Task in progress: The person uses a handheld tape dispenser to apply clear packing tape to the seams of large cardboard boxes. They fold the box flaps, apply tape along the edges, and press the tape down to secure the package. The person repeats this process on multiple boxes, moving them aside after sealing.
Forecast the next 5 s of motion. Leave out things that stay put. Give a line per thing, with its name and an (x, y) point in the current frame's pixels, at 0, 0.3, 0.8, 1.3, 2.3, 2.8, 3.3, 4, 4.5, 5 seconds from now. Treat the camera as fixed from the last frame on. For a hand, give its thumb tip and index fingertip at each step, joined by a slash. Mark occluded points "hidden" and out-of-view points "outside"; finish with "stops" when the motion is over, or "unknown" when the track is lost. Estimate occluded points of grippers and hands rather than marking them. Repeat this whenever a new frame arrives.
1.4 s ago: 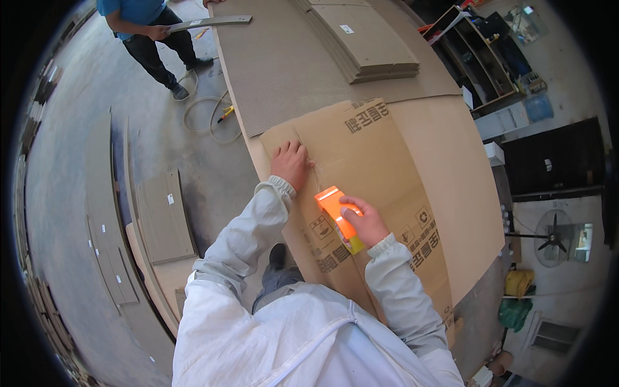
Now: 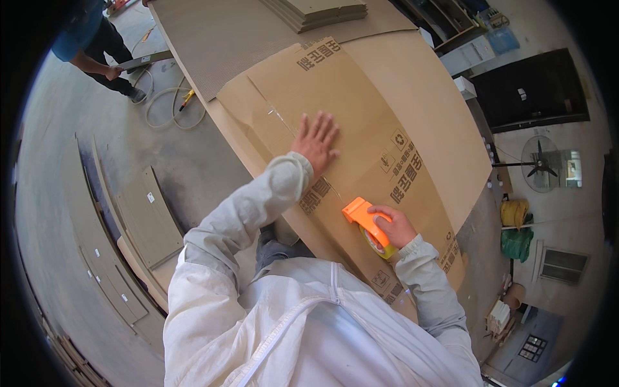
orange tape dispenser with yellowish roll: (369, 225) (365, 222) (402, 287) (395, 286) (421, 321) (416, 317) (424, 341) (414, 261) (412, 240) (412, 240)
long printed cardboard package: (346, 164) (346, 164) (346, 164) (346, 164) (346, 164) (346, 164) (346, 164) (346, 164) (388, 229) (379, 213)
left hand: (337, 152)/(335, 126) (351, 172)/(347, 146) (341, 159)/(336, 135) (397, 239)/(401, 216) (415, 289)/(425, 274) (404, 307)/(420, 294) (400, 316)/(416, 303) (397, 322)/(410, 307) (386, 311)/(380, 297) (395, 286)/(370, 288)
right hand: (376, 219)/(368, 215) (371, 215)/(364, 209) (409, 287)/(405, 279) (406, 290)/(402, 282) (430, 323)/(426, 317) (422, 317)/(419, 312) (431, 341)/(430, 337) (439, 258)/(431, 255) (440, 215)/(440, 211) (443, 222)/(445, 221)

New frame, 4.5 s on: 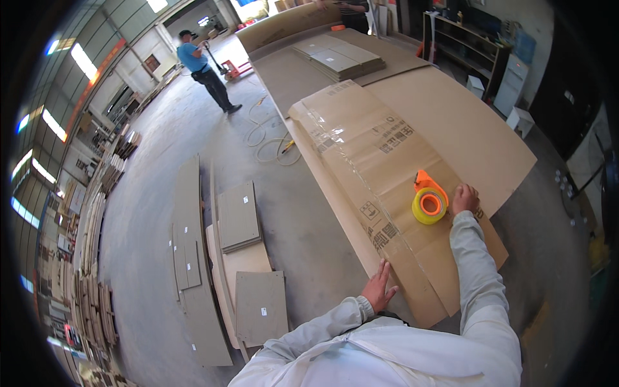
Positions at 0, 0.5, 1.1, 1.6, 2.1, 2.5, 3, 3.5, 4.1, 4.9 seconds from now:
long printed cardboard package: (389, 184) (384, 173) (373, 168) (386, 193) (391, 190) (396, 191) (394, 190) (391, 195) (387, 196) (384, 195)
left hand: (395, 288)/(387, 263) (415, 268)/(387, 267) (402, 264)/(397, 268) (413, 292)/(408, 297) (427, 305)/(409, 318) (428, 304)/(411, 319) (421, 312)/(409, 322) (419, 320)/(407, 331) (408, 314)/(404, 323) (407, 317)/(397, 323)
right hand: (460, 187)/(462, 187) (473, 203)/(480, 206) (471, 216)/(464, 212) (490, 243)/(478, 244) (487, 240)/(488, 240) (492, 251)/(500, 246) (487, 253)/(499, 244) (489, 262)/(498, 251) (485, 262)/(489, 258) (484, 265)/(480, 259)

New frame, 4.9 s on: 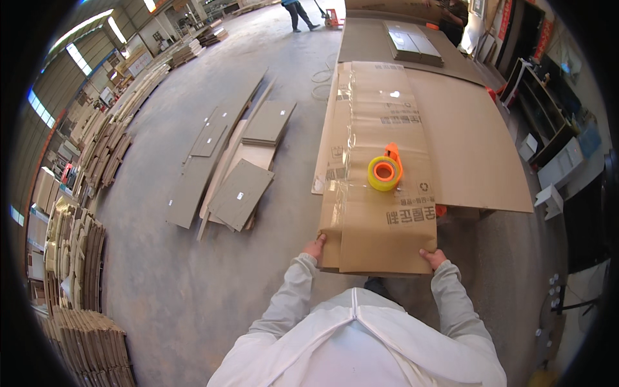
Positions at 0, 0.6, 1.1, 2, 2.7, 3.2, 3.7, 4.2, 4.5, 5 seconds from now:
long printed cardboard package: (379, 153) (383, 159) (382, 160) (383, 160) (378, 161) (379, 167) (380, 166) stops
left hand: (325, 235)/(319, 244) (319, 244)/(317, 247) (319, 242)/(321, 246) (321, 238)/(315, 240) (317, 250)/(313, 253) (321, 251)/(318, 252) (331, 242)/(313, 234) (344, 250)/(310, 239) stops
right hand: (420, 250)/(421, 246) (419, 250)/(420, 251) (417, 248)/(417, 247) (420, 247)/(418, 250) (410, 254)/(409, 250) (415, 257)/(416, 253) (415, 257)/(417, 250) (425, 253)/(422, 250) (419, 253)/(417, 251) (432, 246)/(424, 244)

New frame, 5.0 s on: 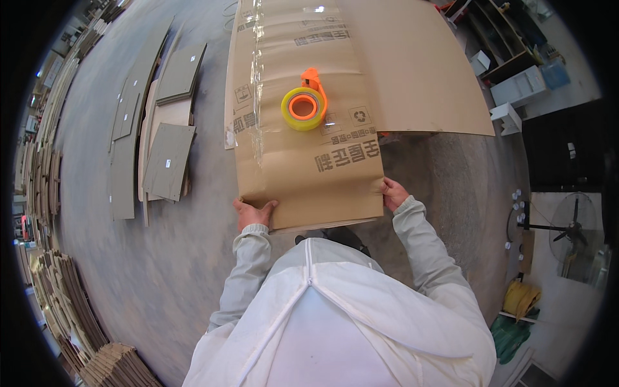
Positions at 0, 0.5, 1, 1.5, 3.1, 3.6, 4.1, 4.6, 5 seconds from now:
long printed cardboard package: (302, 93) (304, 95) (305, 92) (303, 92) (298, 92) (299, 94) (300, 95) (291, 99) (289, 102)
left hand: (275, 203)/(239, 198) (273, 202)/(237, 200) (273, 203)/(237, 200) (275, 203)/(239, 201) (259, 212)/(243, 195) (256, 200)/(247, 192) (258, 190)/(246, 191) (264, 188)/(250, 203) (282, 183)/(264, 205)
right hand: (380, 182)/(371, 178) (367, 178)/(367, 174) (370, 179)/(367, 174) (368, 182)/(364, 179) (391, 187)/(378, 188) (372, 177)/(372, 165) (372, 174)/(373, 154) (314, 195)/(288, 175) (308, 193)/(288, 180)

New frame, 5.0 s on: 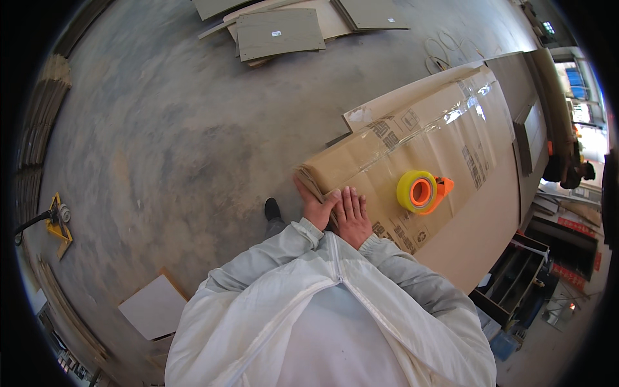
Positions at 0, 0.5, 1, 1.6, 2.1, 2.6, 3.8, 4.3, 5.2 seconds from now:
orange tape dispenser with yellowish roll: (423, 192) (423, 192) (423, 192) (423, 192) (411, 193) (383, 203) (375, 202) (381, 189) (437, 163)
left hand: (336, 192)/(299, 176) (337, 185)/(301, 177) (339, 186)/(302, 173) (346, 196)/(304, 174) (319, 209)/(313, 199) (345, 189)/(351, 180) (365, 183)/(370, 186) (344, 175)/(357, 175) (379, 217)/(389, 192)
right hand: (336, 219)/(340, 195) (343, 225)/(340, 204) (350, 224)/(349, 209) (431, 206)/(450, 197) (413, 202)/(425, 199) (391, 217)/(393, 186) (387, 215)/(367, 195) (396, 201)/(375, 187) (450, 171)/(436, 155)

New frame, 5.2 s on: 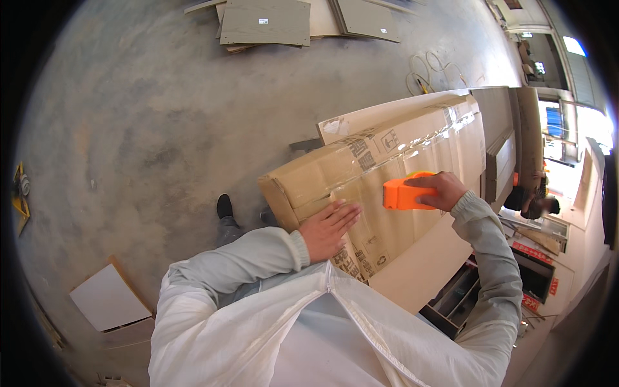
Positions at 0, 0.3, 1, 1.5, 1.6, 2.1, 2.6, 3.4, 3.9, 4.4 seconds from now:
orange tape dispenser with yellowish roll: (410, 192) (414, 185) (441, 205) (388, 267) (367, 281) (357, 275) (358, 260) (408, 226) (441, 232) (349, 252)
left hand: (341, 239)/(354, 214) (348, 230)/(368, 212) (373, 210)/(381, 184) (360, 247)/(366, 247) (338, 276)/(345, 276) (261, 237)/(268, 238) (306, 216)/(311, 213) (372, 253)/(375, 230) (386, 239)/(393, 216) (326, 233)/(331, 237)
right hand: (423, 201)/(411, 183) (420, 190)/(412, 176) (424, 204)/(428, 198) (399, 278)/(398, 258) (381, 291)/(375, 271) (360, 285)/(350, 266) (366, 268)/(355, 251) (399, 235)/(397, 226) (446, 240)/(451, 224) (360, 266)/(360, 241)

